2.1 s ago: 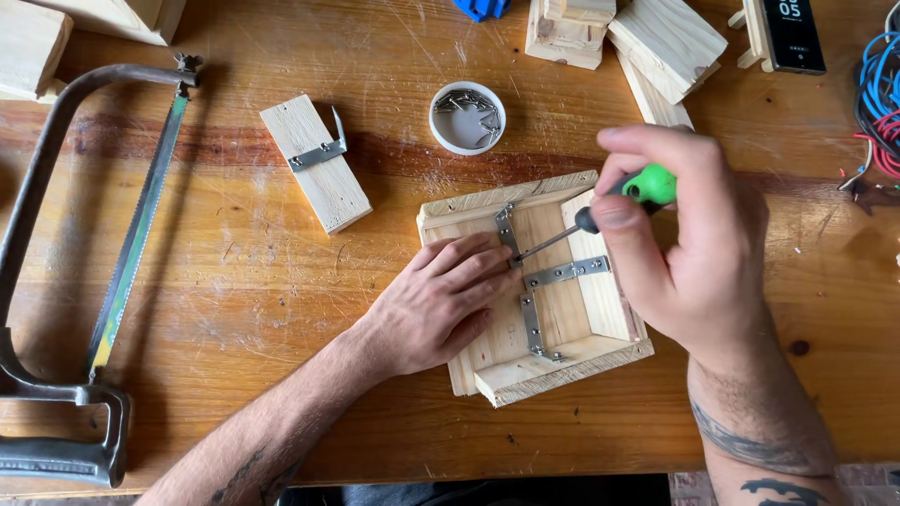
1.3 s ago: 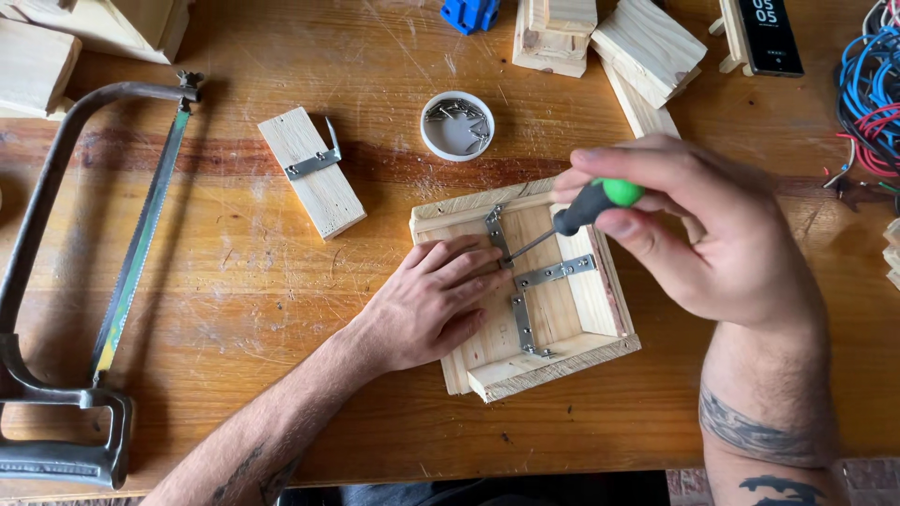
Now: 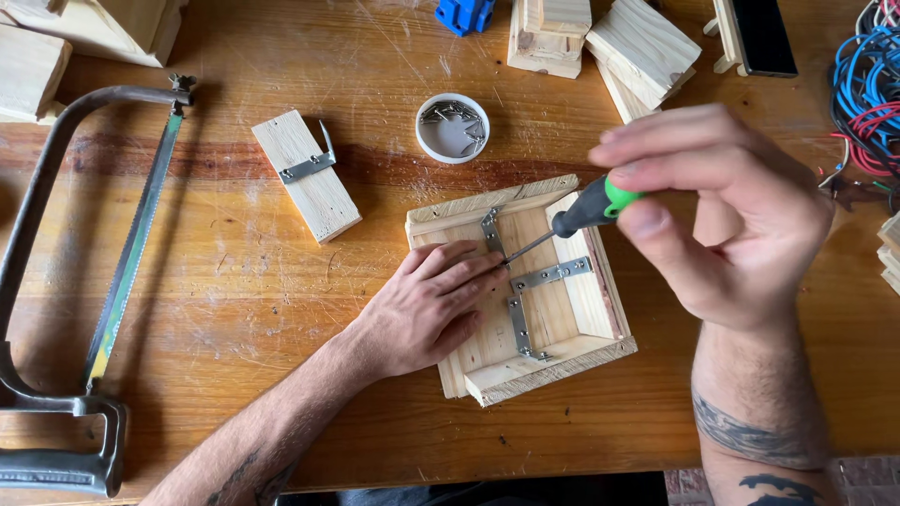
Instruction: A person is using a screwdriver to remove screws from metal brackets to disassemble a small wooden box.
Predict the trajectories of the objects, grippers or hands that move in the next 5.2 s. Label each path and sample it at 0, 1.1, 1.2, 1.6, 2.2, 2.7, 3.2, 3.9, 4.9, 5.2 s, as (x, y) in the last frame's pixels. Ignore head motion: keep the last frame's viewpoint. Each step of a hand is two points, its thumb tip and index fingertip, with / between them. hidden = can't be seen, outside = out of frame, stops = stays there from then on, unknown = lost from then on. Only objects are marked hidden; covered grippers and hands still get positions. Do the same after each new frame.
green and black screwdriver: (570, 221) (565, 220) (568, 220) (570, 218) (567, 219) (564, 221) (562, 223) (567, 214) (637, 238) (625, 241)
right hand: (640, 188)/(623, 189) (622, 203)/(600, 182) (599, 207)/(612, 178) (643, 182)/(606, 156) (644, 186)/(590, 156) (604, 202)/(604, 178) (613, 214)/(598, 182) (614, 199)/(612, 174) (516, 253)/(517, 250) (510, 265)/(521, 258)

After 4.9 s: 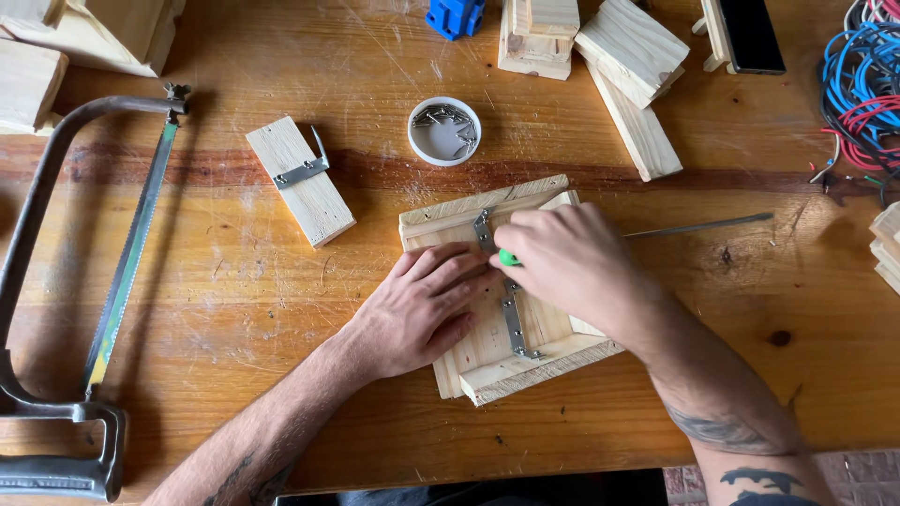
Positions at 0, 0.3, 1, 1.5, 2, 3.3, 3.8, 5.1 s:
green and black screwdriver: (630, 236) (619, 240) (613, 40) (556, 209) (530, 200) (517, 212) (525, 200) (529, 186)
right hand: (511, 254)/(512, 251) (505, 266)/(517, 259) (572, 66)/(580, 55) (578, 202)/(611, 117) (536, 204)/(551, 121) (551, 213)/(541, 182) (544, 203)/(551, 170) (590, 166)/(576, 123)

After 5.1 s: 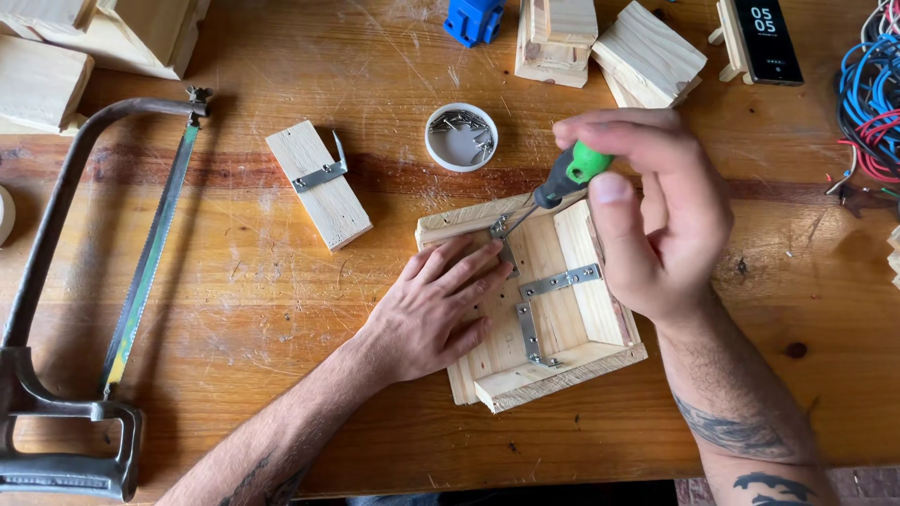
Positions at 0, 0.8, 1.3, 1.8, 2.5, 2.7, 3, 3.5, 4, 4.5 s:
green and black screwdriver: (551, 193) (555, 166) (685, 226) (626, 226) (667, 172) (608, 131) (669, 175) (677, 207) (568, 217) (571, 237)
wide wooden panel with metal bracket: (499, 215) (499, 215) (499, 215) (499, 215) (499, 215) (499, 215) (499, 215) (492, 215) (424, 156) (244, 191)
left hand: (486, 328)/(509, 269) (488, 326)/(510, 267) (489, 325)/(509, 268) (487, 322)/(504, 272) (485, 321)/(501, 269) (488, 323)/(507, 266) (486, 325)/(505, 267) (418, 251)/(404, 230) (401, 257)/(405, 207) (183, 151)/(190, 184)
right hand: (614, 175)/(600, 131) (573, 171)/(586, 111) (715, 233)/(743, 224) (521, 242)/(512, 248) (499, 158)/(501, 154) (476, 118)/(471, 104) (495, 178)/(493, 149) (535, 218)/(531, 190) (501, 212)/(508, 189) (492, 257)/(495, 216)

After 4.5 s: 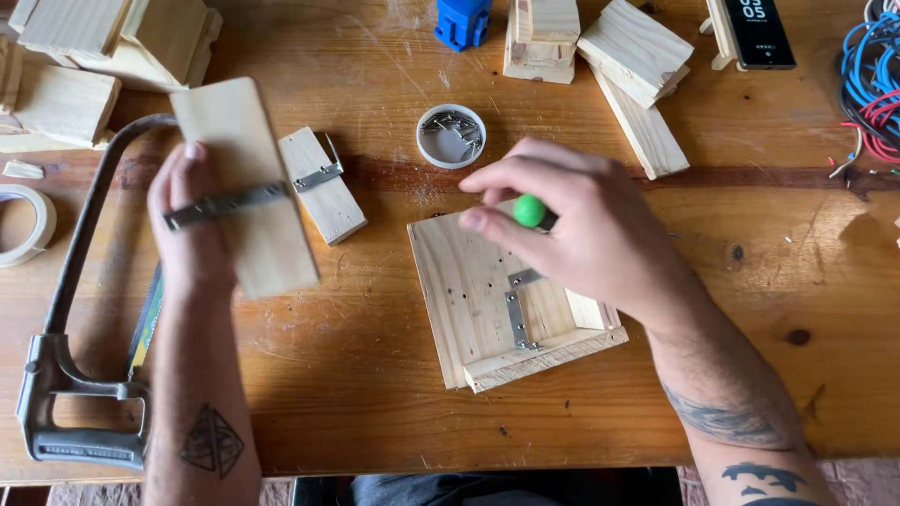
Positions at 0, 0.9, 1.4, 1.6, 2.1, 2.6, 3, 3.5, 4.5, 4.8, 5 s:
green and black screwdriver: (539, 215) (623, 172) (562, 252) (570, 274) (567, 282) (539, 284) (553, 292) (543, 269) (547, 275) stops
wide wooden panel with metal bracket: (246, 187) (303, 180) stops
left hand: (194, 153)/(202, 184) (213, 155)/(237, 154) (450, 292)/(449, 293) (495, 327)/(502, 319) (498, 343)/(520, 318) (499, 341)/(518, 318) (499, 341)/(517, 318) (495, 338)/(518, 316) stops
right hand: (465, 236)/(468, 199) (577, 190)/(560, 140) (556, 267)/(555, 225) (564, 279)/(576, 257) (551, 292)/(583, 277) (564, 322)/(603, 291) (587, 347)/(584, 299) (570, 298)/(580, 259) (573, 306)/(580, 273) (581, 306)/(586, 272) (616, 272)/(600, 267)

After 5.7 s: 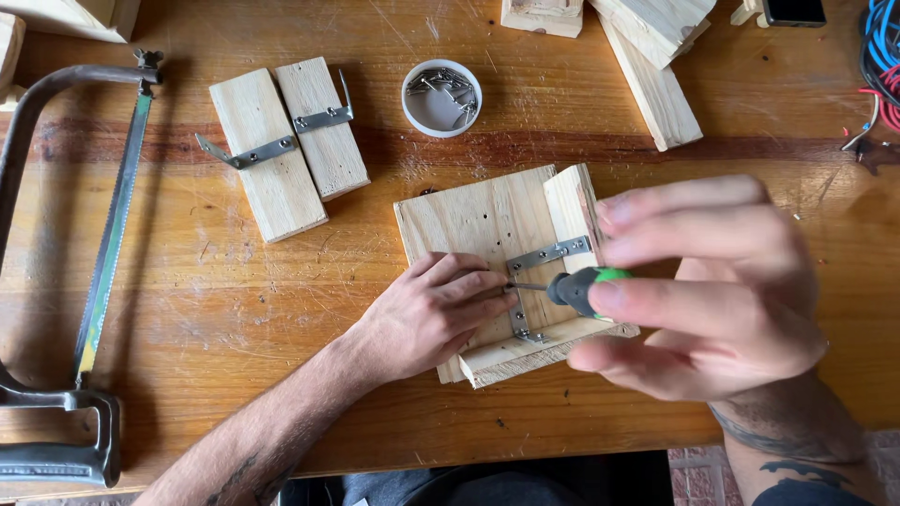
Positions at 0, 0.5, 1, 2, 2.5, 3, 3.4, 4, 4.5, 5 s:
green and black screwdriver: (565, 288) (566, 286) (566, 293) (592, 283) (580, 310) (580, 316) (603, 325) (604, 330) (602, 337) (589, 349)
left hand: (488, 328)/(514, 299) (489, 324)/(514, 299) (487, 328)/(515, 300) (509, 292)/(518, 272) (508, 286)/(516, 282) (512, 282)/(512, 282) (519, 283)/(497, 282) (479, 189)/(477, 190) (493, 225)/(500, 226) (508, 334)/(508, 326)
right hand: (609, 348)/(615, 287) (610, 327)/(624, 308) (603, 335)/(596, 303) (607, 300)/(614, 272) (600, 335)/(624, 314) (612, 345)/(633, 313) (605, 372)/(651, 293) (586, 381)/(635, 315) (641, 425)/(634, 325) (640, 410)/(643, 343)

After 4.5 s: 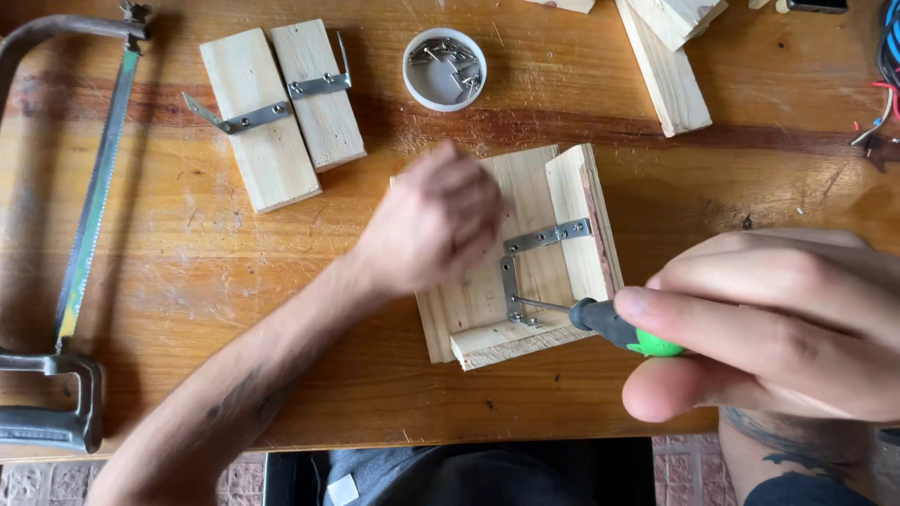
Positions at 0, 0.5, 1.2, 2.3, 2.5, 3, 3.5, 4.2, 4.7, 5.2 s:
green and black screwdriver: (595, 316) (581, 329) (583, 317) (579, 340) (576, 328) (592, 316) (584, 318) stops
left hand: (489, 202)/(497, 204) (500, 314)/(500, 306) (497, 317)/(505, 299) stops
right hand: (630, 407)/(629, 304) (629, 392)/(636, 324) (710, 368)/(673, 366) (647, 429)/(654, 388) (654, 411)/(642, 382) (653, 387)/(676, 347) (648, 396)/(666, 359) (664, 387)/(661, 355) (666, 392)/(660, 368) (707, 400)/(658, 370)

